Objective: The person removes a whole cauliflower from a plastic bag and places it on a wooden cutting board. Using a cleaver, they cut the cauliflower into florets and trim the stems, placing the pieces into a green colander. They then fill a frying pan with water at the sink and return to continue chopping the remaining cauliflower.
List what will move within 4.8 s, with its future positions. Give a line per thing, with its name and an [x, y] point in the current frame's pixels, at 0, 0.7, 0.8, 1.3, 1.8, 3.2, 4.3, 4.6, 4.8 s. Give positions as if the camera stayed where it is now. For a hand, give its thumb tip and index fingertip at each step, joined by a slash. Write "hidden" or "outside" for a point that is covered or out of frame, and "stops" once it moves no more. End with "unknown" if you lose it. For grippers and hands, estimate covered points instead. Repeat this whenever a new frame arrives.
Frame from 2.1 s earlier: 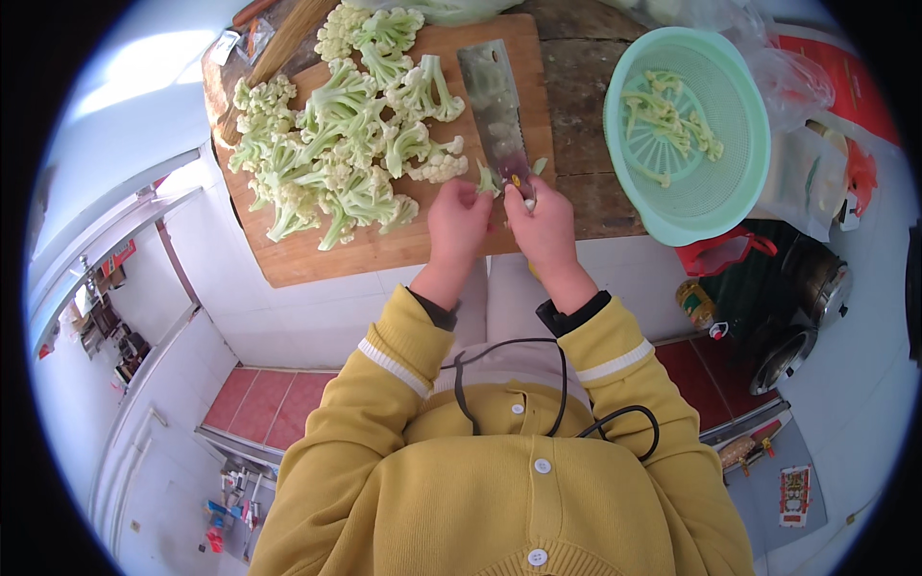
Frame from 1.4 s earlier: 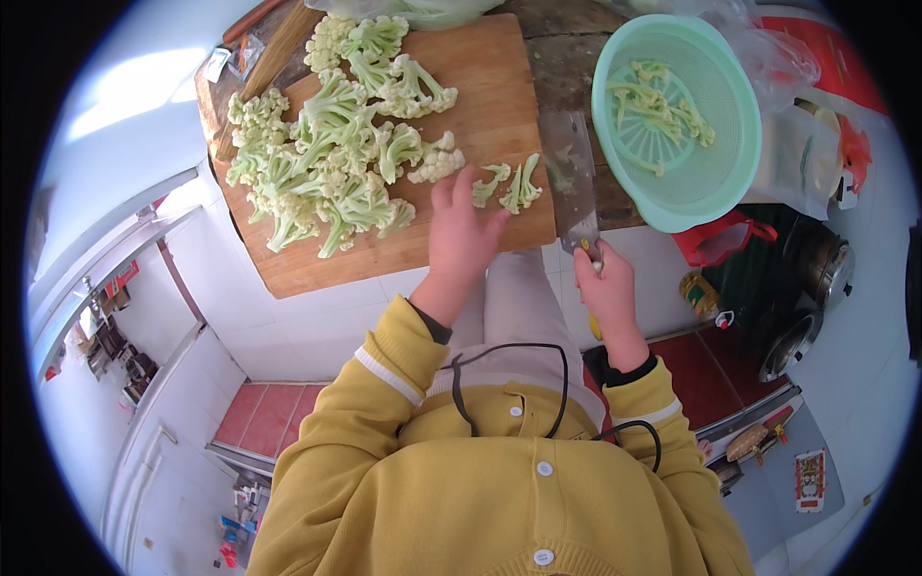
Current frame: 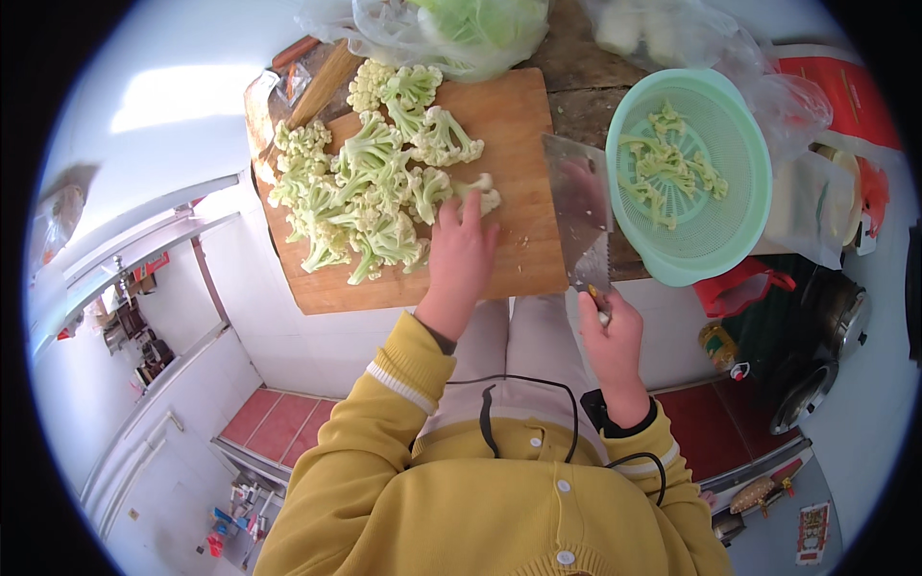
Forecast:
cleaver with yellow handle: [582, 228] [533, 165] [527, 167] [521, 178] [536, 173] [547, 166] [538, 187] [533, 172] [528, 173]
small cauliflower floret: [477, 194] [523, 228] [525, 229] [530, 230] [526, 235] [516, 238] [506, 235] [514, 235] [516, 233]
left hand: [488, 229]/[476, 195] [505, 247]/[505, 228] [505, 244]/[506, 226] [509, 244]/[509, 230] [506, 248]/[509, 236] [494, 251]/[497, 243] [489, 248]/[486, 238] [495, 247]/[498, 236] [501, 247]/[503, 236]
right hand: [584, 299]/[583, 292] [552, 232]/[556, 231] [546, 229]/[549, 227] [540, 233]/[543, 230] [543, 232]/[545, 231] [542, 230]/[544, 238] [541, 245]/[546, 250] [536, 246]/[536, 245] [530, 239]/[531, 238]

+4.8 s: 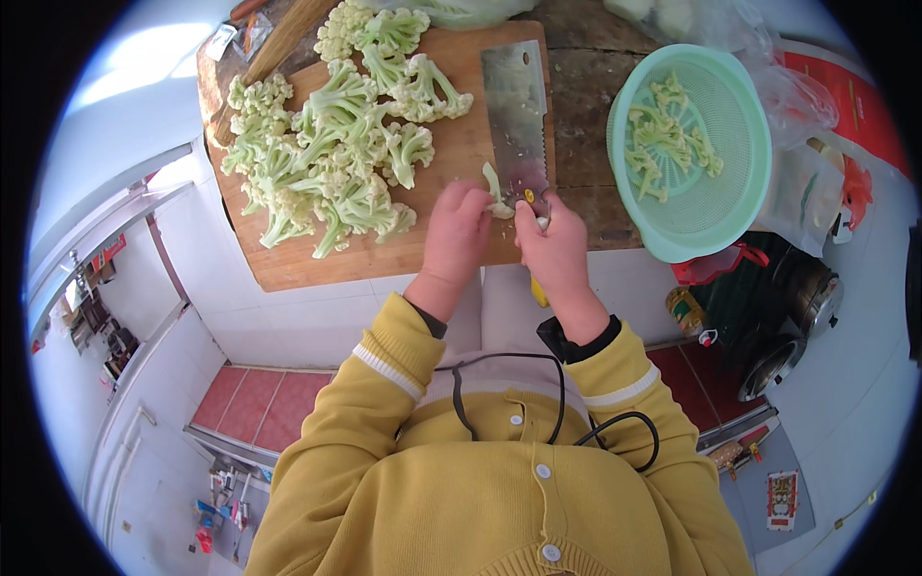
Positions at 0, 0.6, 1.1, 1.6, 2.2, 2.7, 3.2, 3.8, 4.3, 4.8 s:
cleaver with yellow handle: [520, 132] [520, 126] [515, 130] [550, 125] [530, 132] [524, 133] [525, 130] [517, 144] [508, 152] [510, 142]
small cauliflower floret: [497, 196] [498, 194] [497, 192] [517, 199] [513, 200] [506, 197] [498, 205] [496, 200] [495, 196] [486, 196]
left hand: [484, 212]/[488, 201] [487, 206]/[489, 199] [491, 207]/[489, 202] [500, 222]/[496, 185] [515, 219]/[504, 212] [511, 219]/[499, 213] [487, 219]/[479, 209] [501, 220]/[489, 211] [502, 217]/[490, 209] [487, 215]/[476, 204]
right hand: [520, 205]/[519, 204] [515, 197]/[516, 192] [511, 192]/[515, 192] [544, 193]/[543, 192] [531, 199]/[532, 189] [523, 199]/[524, 194] [523, 193]/[525, 193] [525, 224]/[523, 219] [519, 220]/[521, 212] [511, 208]/[516, 198]

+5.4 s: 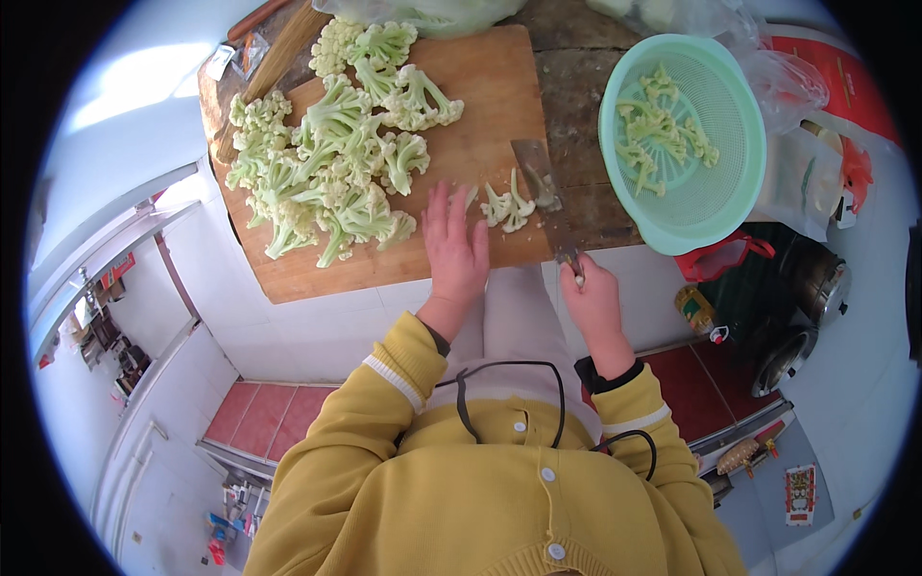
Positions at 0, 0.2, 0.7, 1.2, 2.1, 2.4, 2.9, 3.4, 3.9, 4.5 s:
cleaver with yellow handle: [545, 202] [547, 221] [514, 205] [754, 205] [557, 118] [528, 101] [482, 124] [477, 127] [503, 114] [486, 129]
small cauliflower floret: [506, 204] [494, 208] [489, 182] hidden hidden hidden hidden hidden hidden hidden
branched cauliflower floret: [422, 99] [422, 99] [422, 99] [422, 99] [474, 134] [495, 178] [490, 175] [486, 174] [488, 185] [490, 184]
left hand: [484, 224]/[463, 189] [497, 219]/[470, 181] [526, 187]/[501, 151] [580, 182]/[572, 128] [470, 158]/[464, 110] [489, 194]/[478, 148] [488, 198]/[480, 177] [484, 202]/[476, 182] [480, 201]/[466, 183] [487, 201]/[473, 185]
right hand: [562, 266]/[566, 255] [549, 275]/[548, 273] [520, 271]/[529, 260] [704, 249]/[696, 259] [564, 194]/[559, 189] [532, 174]/[531, 168] [512, 185]/[515, 178] [504, 180]/[509, 174] [519, 190]/[520, 190] [510, 187]/[517, 183]

